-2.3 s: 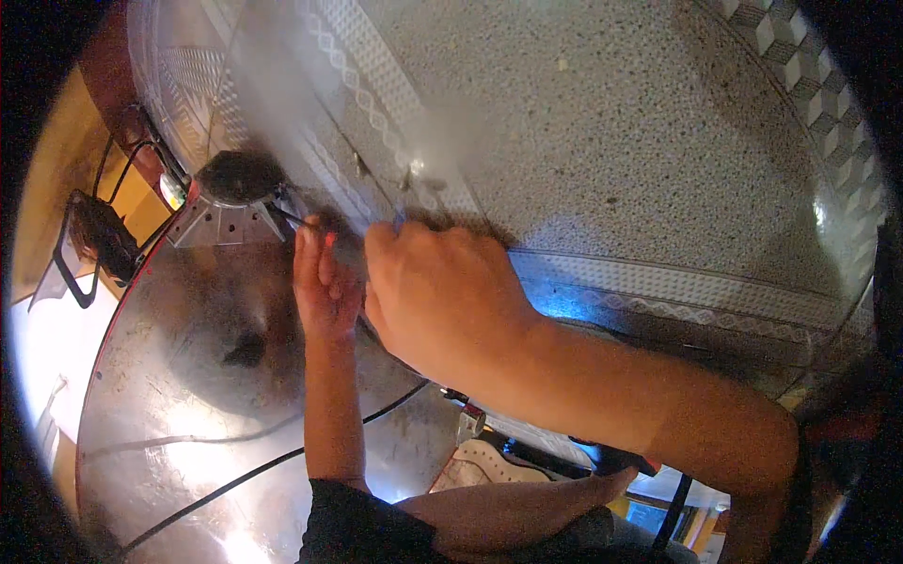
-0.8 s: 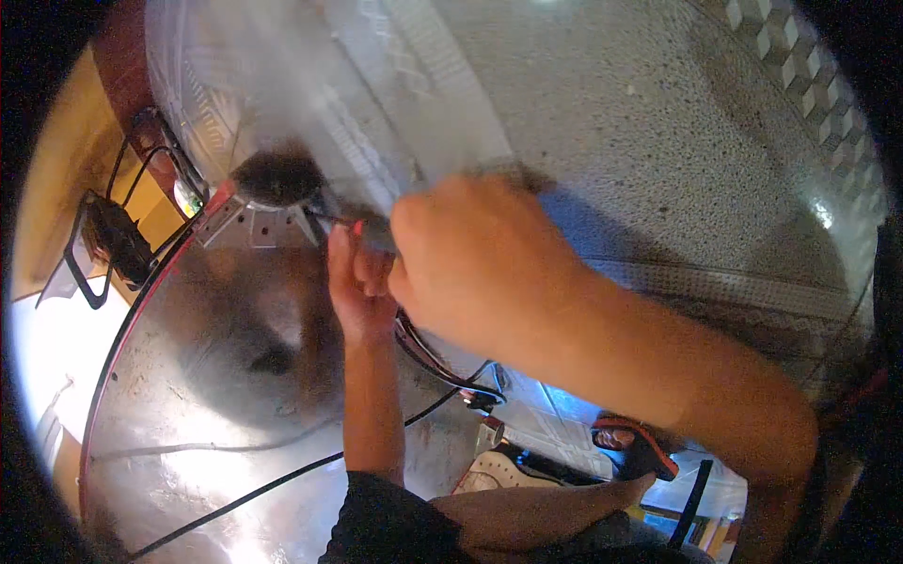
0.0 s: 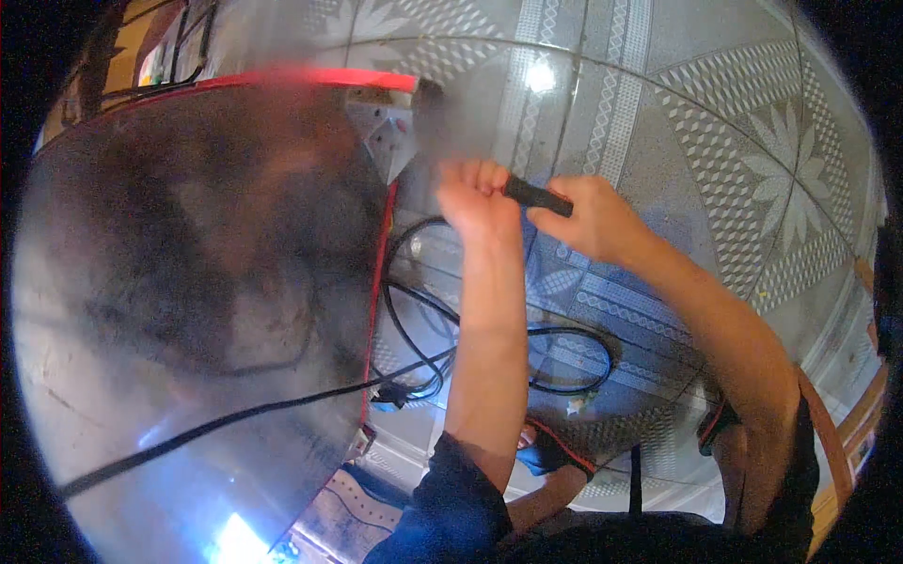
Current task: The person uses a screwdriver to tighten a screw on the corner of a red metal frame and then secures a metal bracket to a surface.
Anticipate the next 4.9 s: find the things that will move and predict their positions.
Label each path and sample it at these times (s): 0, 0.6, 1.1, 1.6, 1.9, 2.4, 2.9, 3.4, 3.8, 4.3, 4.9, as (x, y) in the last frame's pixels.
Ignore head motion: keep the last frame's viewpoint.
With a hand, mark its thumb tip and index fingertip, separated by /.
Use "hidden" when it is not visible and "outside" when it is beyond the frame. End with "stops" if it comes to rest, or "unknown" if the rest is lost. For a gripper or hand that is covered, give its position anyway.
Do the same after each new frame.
red and black screwdriver: (514, 188) (515, 193) (530, 210) (535, 210) (521, 208) (518, 197) (516, 208) (515, 203) (517, 203) (495, 204) (486, 202)
left hand: (443, 163)/(457, 161) (445, 157)/(453, 165) (463, 150)/(476, 173) (479, 146)/(482, 173) (470, 152)/(477, 173) (457, 154)/(464, 172) (457, 160)/(465, 168) (437, 155)/(455, 152) (437, 158)/(449, 173) (420, 161)/(433, 162) (429, 176)/(439, 159)
right hand: (537, 222)/(554, 212) (538, 222)/(550, 217) (541, 230)/(550, 215) (553, 214)/(549, 231) (539, 242)/(548, 222) (540, 237)/(552, 210) (535, 244)/(553, 215) (544, 236)/(561, 218) (541, 237)/(557, 230) (536, 236)/(545, 236) (536, 237)/(547, 224)

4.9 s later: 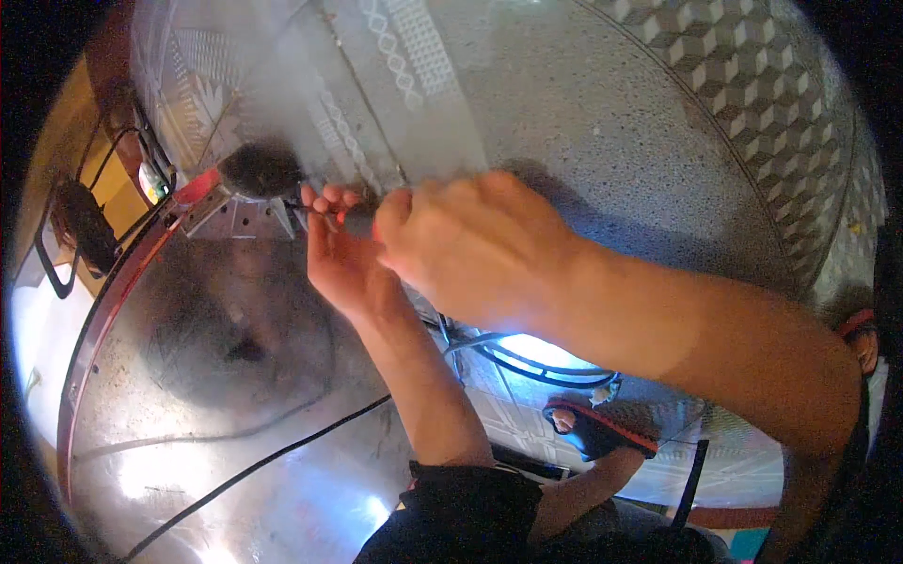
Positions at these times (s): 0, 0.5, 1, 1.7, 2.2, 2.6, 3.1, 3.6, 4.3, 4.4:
red and black screwdriver: (356, 221) (345, 206) (334, 210) (352, 212) (358, 209) (360, 213) (359, 209) (362, 201) (382, 179) (383, 179)
left hand: (310, 214)/(314, 189) (314, 214)/(322, 194) (300, 210)/(308, 192) (299, 209)/(309, 196) (303, 207)/(310, 193) (299, 208)/(307, 190) (299, 207)/(307, 188) (299, 199)/(306, 180) (319, 185)/(334, 171) (318, 186)/(336, 172)
right hand: (395, 257)/(418, 223) (394, 245)/(414, 215) (377, 253)/(409, 212) (388, 238)/(423, 217) (409, 230)/(447, 210) (410, 251)/(439, 212) (397, 238)/(450, 221) (385, 245)/(428, 241) (439, 207)/(445, 177) (436, 199)/(441, 170)

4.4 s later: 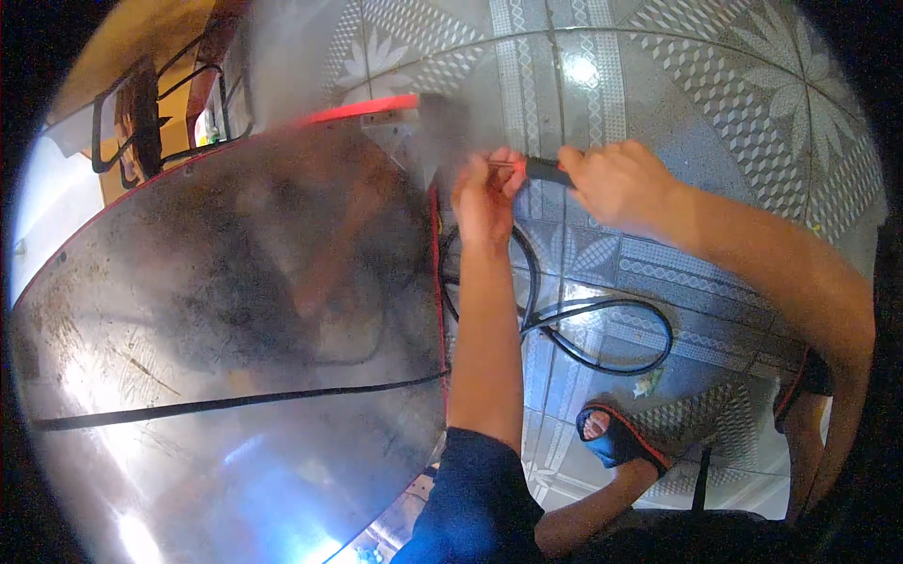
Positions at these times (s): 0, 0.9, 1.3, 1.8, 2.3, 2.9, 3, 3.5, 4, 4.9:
red and black screwdriver: (535, 168) (524, 179) (526, 179) (530, 178) (533, 216) (509, 209) (509, 208) (507, 208) (495, 192) (507, 196)
left hand: (473, 157)/(487, 154) (467, 155)/(481, 154) (467, 157)/(476, 153) (454, 155)/(460, 147) (462, 192)/(462, 182) (438, 190)/(438, 180) (438, 190)/(437, 180) (446, 182)/(458, 176) (454, 191)/(460, 177) (451, 169)/(455, 193)
right hand: (577, 188)/(582, 172) (561, 196)/(560, 197) (559, 197)/(562, 187) (567, 200)/(567, 176) (572, 242)/(579, 237) (556, 221)/(563, 231) (555, 220)/(562, 231) (540, 211)/(550, 238) (533, 218)/(543, 202) (556, 216)/(561, 211)

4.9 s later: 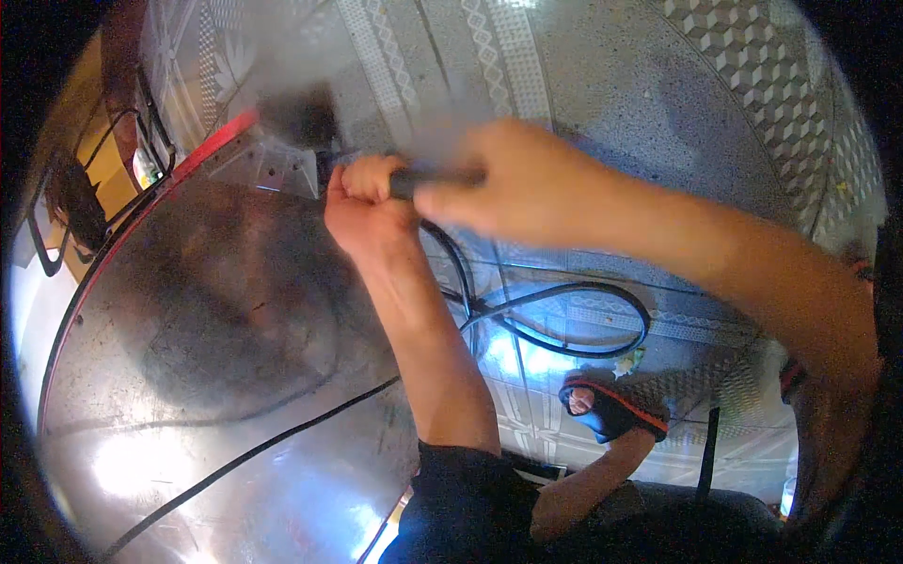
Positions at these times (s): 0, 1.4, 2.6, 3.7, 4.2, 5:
red and black screwdriver: (401, 183) (427, 186) (406, 209) (427, 195) (417, 198) (423, 193)
left hand: (337, 164)/(347, 192) (350, 176)/(362, 195) (332, 181)/(343, 193) (347, 170)/(357, 197) (340, 175)/(342, 189) (398, 190)/(424, 169)
right hand: (459, 204)/(470, 190) (462, 231)/(484, 206) (460, 243)/(498, 228) (459, 233)/(492, 202) (462, 240)/(477, 207) (445, 201)/(477, 191)

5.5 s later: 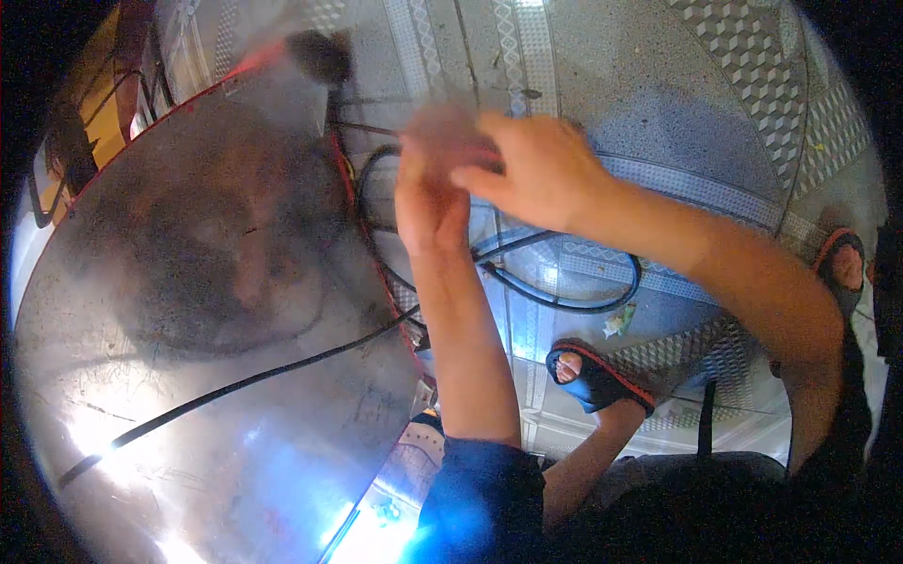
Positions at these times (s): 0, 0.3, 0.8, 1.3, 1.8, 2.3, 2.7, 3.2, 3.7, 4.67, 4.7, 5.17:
red and black screwdriver: (437, 144) (431, 143) (429, 144) (437, 143) (430, 144) (430, 125) (432, 128) (433, 132) (434, 139) (432, 134) stops
left hand: (403, 140)/(430, 117) (400, 139)/(432, 127) (400, 144)/(428, 119) (405, 135)/(435, 118) (402, 132)/(431, 121) (410, 125)/(434, 109) (434, 123)/(447, 104) (432, 125)/(444, 103) (415, 127)/(438, 104) (402, 131)/(422, 104) (400, 132)/(420, 105) (405, 130)/(427, 106)
right hand: (461, 167)/(492, 152) (459, 149)/(478, 163) (453, 168)/(473, 180) (475, 159)/(486, 131) (472, 169)/(485, 146) (473, 157)/(482, 127) (458, 155)/(472, 163) (459, 155)/(478, 165) (460, 154)/(480, 170) (459, 158)/(475, 138) (457, 155)/(474, 144) (463, 158)/(484, 137)

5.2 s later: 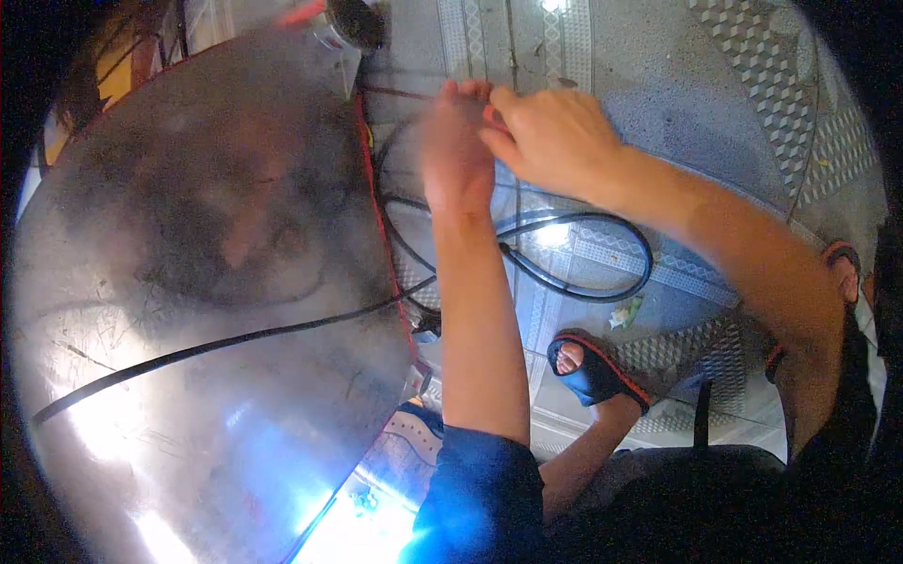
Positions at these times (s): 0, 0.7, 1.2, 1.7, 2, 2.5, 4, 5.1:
left hand: (438, 102)/(461, 83) (441, 107)/(440, 108) (444, 87)/(452, 89) (408, 80)/(430, 76) (390, 85)/(417, 97) (391, 83)/(409, 105) (374, 70)/(375, 80) (362, 89)/(371, 79)
right hand: (493, 134)/(514, 118) (512, 136)/(526, 113) (509, 137)/(527, 111) (521, 119)/(535, 97) (508, 129)/(521, 146) (498, 153)/(517, 154) (511, 153)/(529, 125) (489, 115)/(508, 115)

